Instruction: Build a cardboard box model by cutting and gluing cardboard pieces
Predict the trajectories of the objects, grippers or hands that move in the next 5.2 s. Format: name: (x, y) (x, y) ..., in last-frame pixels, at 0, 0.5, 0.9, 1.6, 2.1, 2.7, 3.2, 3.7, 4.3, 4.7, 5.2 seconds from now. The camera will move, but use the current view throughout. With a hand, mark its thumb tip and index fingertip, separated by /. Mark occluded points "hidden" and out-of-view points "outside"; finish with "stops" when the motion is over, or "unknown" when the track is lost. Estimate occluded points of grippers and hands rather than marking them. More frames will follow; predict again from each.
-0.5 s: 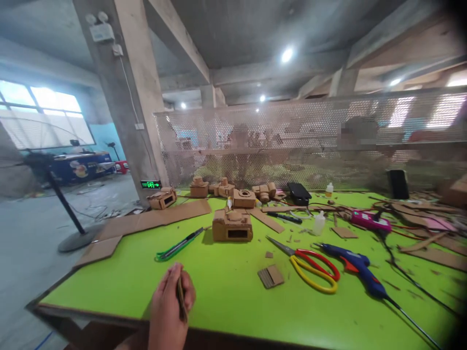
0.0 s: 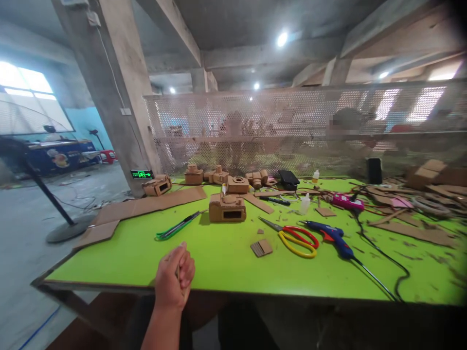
red and yellow scissors: (290, 236) (290, 236) (290, 236) (290, 236) (290, 236) (287, 227) (246, 232) (241, 241) (255, 225) (275, 205) (275, 203)
small plain cardboard rectangle: (180, 272) (200, 244) (212, 239) (229, 240) (210, 238) (208, 239) (203, 235) (211, 235) (217, 237) (214, 237) (262, 229)
left hand: (189, 242)/(182, 265) (202, 232)/(195, 227) (214, 240)/(206, 233) (223, 247)/(220, 242) (213, 238)/(209, 235) (215, 242)/(209, 238) (208, 237)/(203, 234) (212, 238)/(207, 234) (212, 238)/(204, 235) (208, 237)/(200, 236) (273, 251)/(264, 240)

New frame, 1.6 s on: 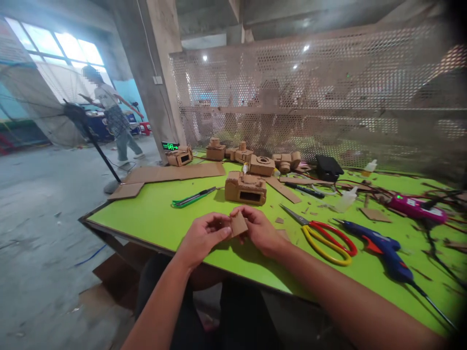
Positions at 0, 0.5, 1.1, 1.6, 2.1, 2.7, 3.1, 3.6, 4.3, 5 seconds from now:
red and yellow scissors: (321, 236) (321, 236) (317, 222) (263, 218) (255, 226) (275, 212) (306, 194) (307, 190) (277, 210) (269, 211)
small plain cardboard rectangle: (239, 225) (217, 216) (214, 217) (209, 211) (218, 214) (225, 217) (222, 216) (284, 219) (284, 219) hidden
small ridged cardboard piece: (277, 238) (277, 238) (277, 238) (277, 238) (277, 238) (277, 238) (277, 238) (284, 240) (241, 213) (220, 206)
left hand: (233, 228)/(231, 222) (223, 216)/(220, 212) (225, 221)/(220, 215) (218, 214)/(214, 210) (222, 216)/(219, 211) (222, 216)/(215, 211) (218, 214)/(211, 211) (291, 245)/(283, 230) (244, 217)/(244, 211) (216, 215)/(219, 201)
right hand: (233, 218)/(233, 217) (296, 219)/(290, 216) (323, 233)/(326, 219) (252, 223)/(264, 215) (251, 234)/(260, 224) (264, 212)/(276, 208) (296, 186)/(306, 191) (296, 186)/(304, 190) (267, 209)/(280, 211) (260, 213)/(271, 213)

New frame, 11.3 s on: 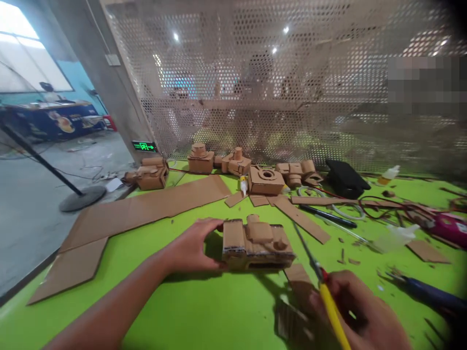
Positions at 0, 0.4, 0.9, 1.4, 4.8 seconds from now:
red and yellow scissors: hidden (341, 264) (343, 270) (343, 278) (348, 315)
cardboard strip: (234, 199) (234, 199) (222, 193) (202, 243) (320, 325)
left hand: (224, 269)/(226, 224) (224, 218)/(227, 208) (225, 199)/(223, 199) (192, 273)/(185, 246) unknown

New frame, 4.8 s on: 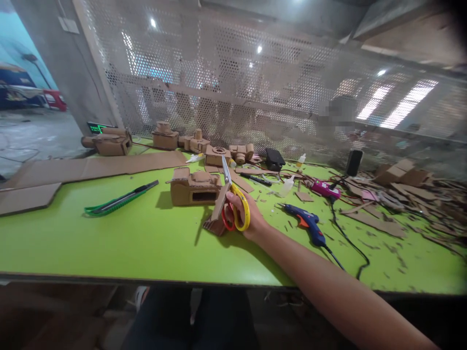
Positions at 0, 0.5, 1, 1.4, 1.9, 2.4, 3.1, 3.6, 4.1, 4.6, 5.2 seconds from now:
red and yellow scissors: (233, 197) (230, 196) (228, 197) (227, 200) (218, 216) (213, 232) (214, 232) (217, 237) (218, 234) (219, 233) (215, 238)
cardboard strip: (219, 204) (217, 203) (212, 204) (199, 209) (166, 208) (162, 213) (166, 216) (167, 221) (168, 221) (169, 222) (170, 225)
right hand: (225, 192)/(226, 199) (224, 194)/(225, 201) (221, 197)/(224, 200) (217, 203)/(223, 205) (208, 236)/(221, 218) (206, 253)/(222, 232) (207, 257)/(222, 234) (208, 246)/(227, 235) (205, 252)/(224, 242) (206, 250)/(223, 247) (201, 254)/(225, 245)

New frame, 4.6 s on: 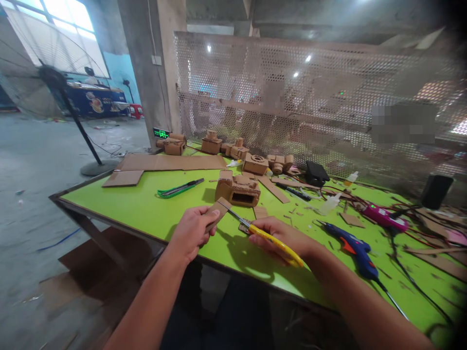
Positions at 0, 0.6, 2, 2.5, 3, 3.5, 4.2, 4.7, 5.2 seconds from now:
red and yellow scissors: (258, 231) (255, 234) (278, 203) (269, 209) (251, 212) (254, 209) (255, 216) (249, 216) (254, 219)
cardboard strip: (217, 213) (217, 215) (194, 203) stops
tiny cardboard tab: hidden hidden (244, 226) (231, 214) (243, 218) (240, 220) stops
left hand: (223, 211)/(219, 220) (225, 215)/(223, 223) (246, 237)/(241, 233) (232, 211)/(229, 216) (244, 217)/(246, 218) (244, 222)/(244, 220) (245, 220)/(245, 222) (240, 214)/(238, 216) (246, 222)/(243, 224)
right hand: (247, 243)/(260, 245) (243, 244)/(263, 243) (270, 199)/(273, 206) (257, 211)/(267, 216) (245, 225)/(264, 218) (247, 224)/(264, 215) (250, 231)/(263, 218) (241, 232)/(258, 219) (246, 238)/(261, 224)

